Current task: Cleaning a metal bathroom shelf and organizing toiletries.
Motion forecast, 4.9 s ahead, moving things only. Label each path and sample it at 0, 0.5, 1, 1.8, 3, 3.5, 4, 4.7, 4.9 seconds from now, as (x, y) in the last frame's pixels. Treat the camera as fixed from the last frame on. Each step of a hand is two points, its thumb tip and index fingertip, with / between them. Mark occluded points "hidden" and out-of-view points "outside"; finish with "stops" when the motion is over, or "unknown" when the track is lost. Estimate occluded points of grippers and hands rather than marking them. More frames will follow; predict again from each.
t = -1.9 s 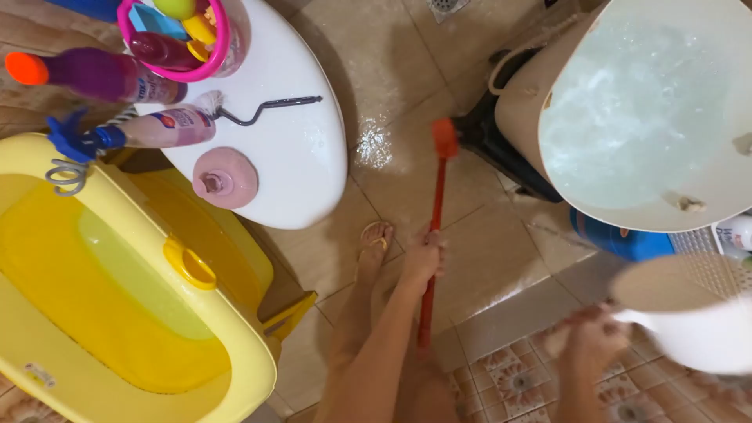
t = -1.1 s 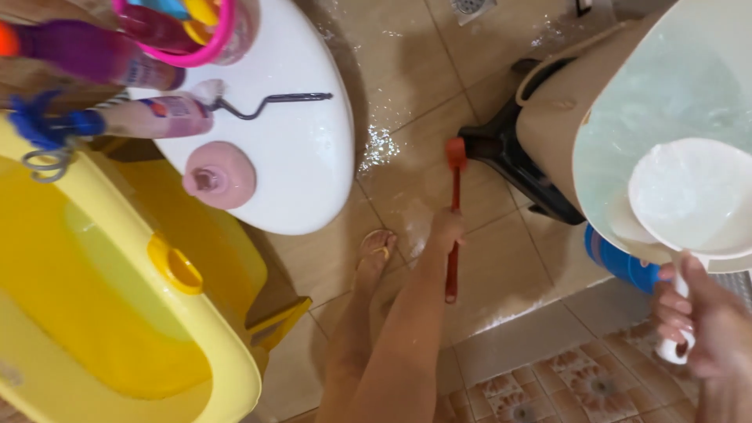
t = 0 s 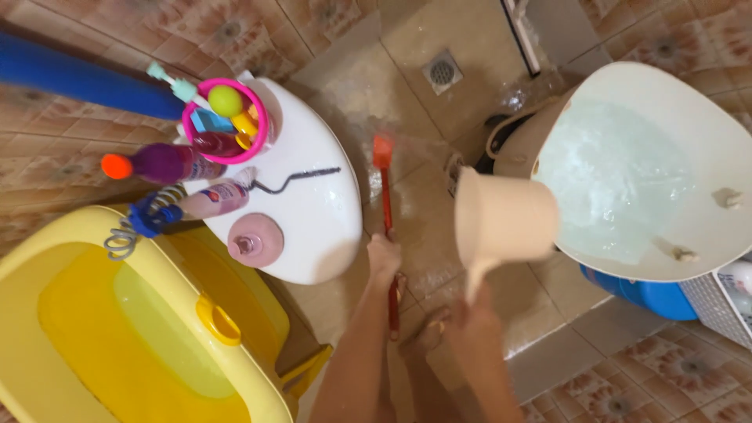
red long-handled scrub brush: (388, 221) (407, 220) (447, 179) (459, 232) outside outside hidden hidden hidden
white plastic water dipper: (503, 223) (660, 185) (665, 138) (561, 90) stops
left hand: (391, 228)/(387, 233) (411, 239)/(410, 232) (451, 197)/(440, 184) (458, 228)/(470, 232) unknown
right hand: (457, 296)/(481, 275) (596, 228)/(600, 229) (642, 165)/(627, 165) (607, 313)/(587, 255) unknown

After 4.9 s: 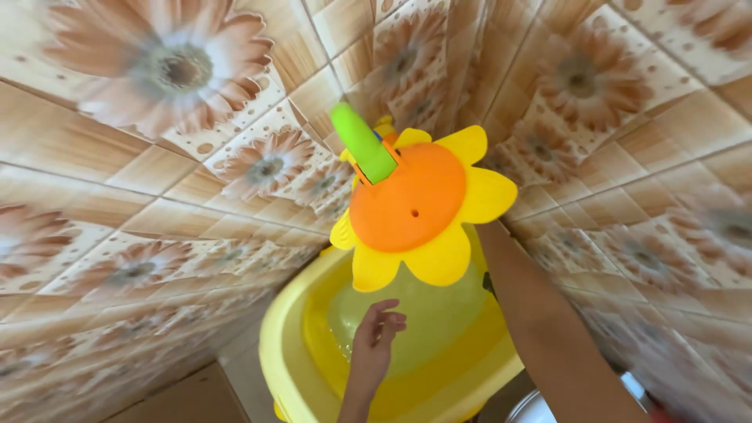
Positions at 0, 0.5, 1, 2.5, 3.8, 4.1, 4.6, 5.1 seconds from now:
left hand: (393, 320)/(396, 305) (450, 399)/(449, 362) outside unknown
right hand: (435, 176)/(434, 161) (510, 358)/(507, 342) outside unknown

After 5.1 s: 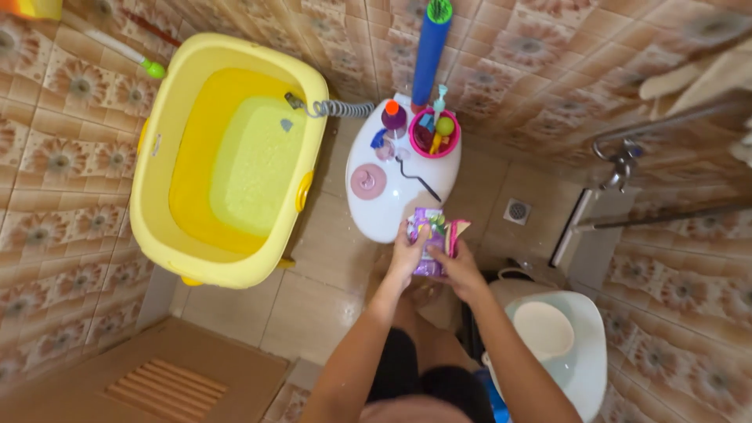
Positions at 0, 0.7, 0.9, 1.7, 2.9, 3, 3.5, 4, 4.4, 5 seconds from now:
purple and pink sachets: (435, 240) (408, 183) (404, 185) (415, 196) stops
left hand: (426, 228)/(411, 220) (408, 200)/(400, 189) (408, 200)/(398, 187) outside outside outside outside outside outside outside
right hand: (431, 247)/(440, 236) (414, 195)/(432, 183) (422, 196)/(437, 188) unknown

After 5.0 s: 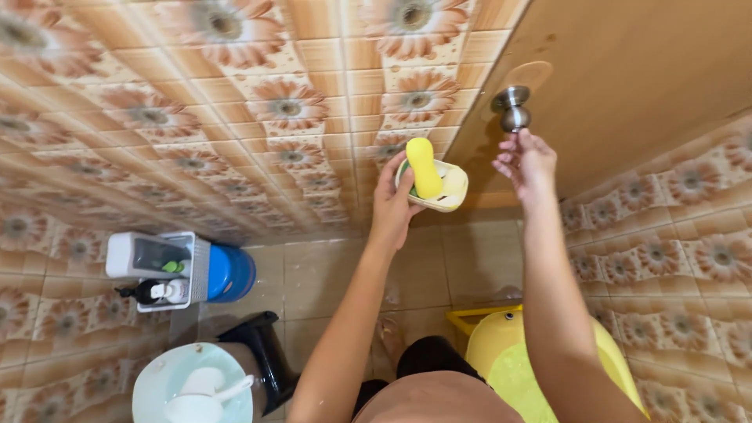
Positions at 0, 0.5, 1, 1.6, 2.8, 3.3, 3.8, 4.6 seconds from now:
white soap tray with yellow sponge: (431, 181) (469, 188) (390, 228) (388, 195) hidden hidden hidden hidden
brown door with metal knob: (617, 94) (653, 113) (514, 126) (485, 146) (596, 166) (535, 124) (535, 124) hidden
left hand: (409, 171)/(409, 153) (446, 178)/(447, 161) (365, 212)/(372, 199) (365, 192)/(365, 188) (366, 176)/(376, 180) (344, 146)/(351, 148) (284, 185)/(289, 182) outside
right hand: (522, 128)/(512, 133) (518, 145)/(526, 149) (459, 229)/(461, 236) (450, 259)/(451, 266) (552, 151)/(550, 160) (534, 98)/(536, 102) (443, 135)/(439, 122) outside

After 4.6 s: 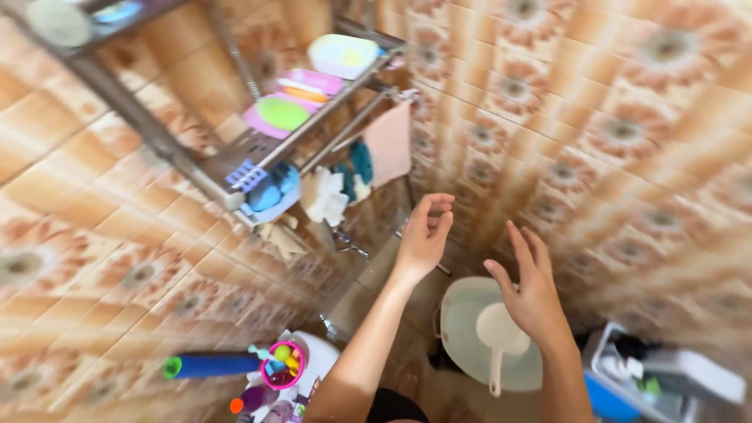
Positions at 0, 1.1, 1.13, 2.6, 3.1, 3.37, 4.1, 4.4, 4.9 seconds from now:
white soap dish base: (343, 54) (343, 54) (343, 54) (343, 54) (343, 54) (321, 46) (316, 136) (328, 315) (324, 396)
pink soap dish with soap bars: (291, 102) (234, 88) (235, 86) (301, 82) (340, 168) (322, 179) (327, 280) (332, 383) outside
left hand: (448, 217)/(447, 201) (180, 111)/(162, 97) (177, 105)/(162, 92) (224, 64)/(253, 69) (310, 148)/(306, 144) (291, 157)/(284, 155) (283, 284)/(290, 276) (289, 386)/(285, 377) outside
right hand: (488, 264)/(512, 224) (235, 58)/(228, 47) (236, 57)/(229, 49) (288, 51)/(292, 62) (310, 76)/(316, 73) (300, 54)/(304, 44) (329, 208)/(334, 199) (320, 347)/(319, 341) (337, 409)/(334, 405)

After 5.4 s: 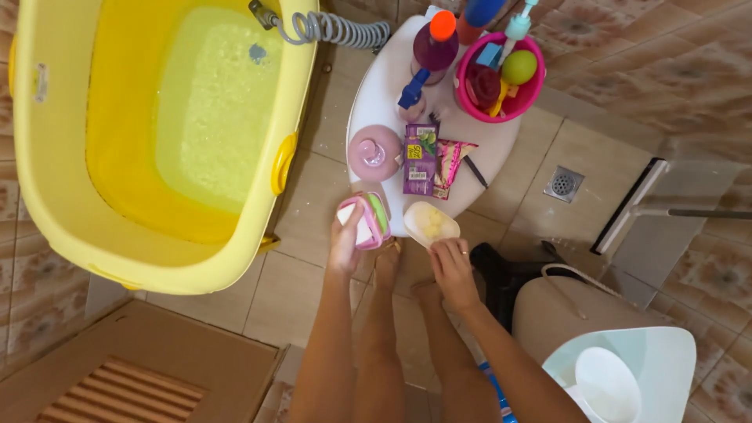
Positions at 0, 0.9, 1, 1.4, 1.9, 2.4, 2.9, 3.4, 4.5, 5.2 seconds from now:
white soap dish base: (431, 223) (461, 129) (465, 109) (465, 109) (465, 109) hidden hidden hidden hidden hidden
pink soap dish with soap bars: (364, 221) (425, 156) (431, 158) (438, 150) (440, 166) stops
left hand: (359, 203)/(362, 197) (425, 133)/(416, 130) (438, 137)/(420, 128) (444, 140)/(419, 123) (430, 163)/(419, 152) (718, 216)/(719, 179) unknown
right hand: (431, 250)/(433, 246) (438, 196)/(435, 180) (455, 196)/(454, 180) (460, 171)/(470, 151) (453, 167)/(480, 151) (685, 244)/outside unknown

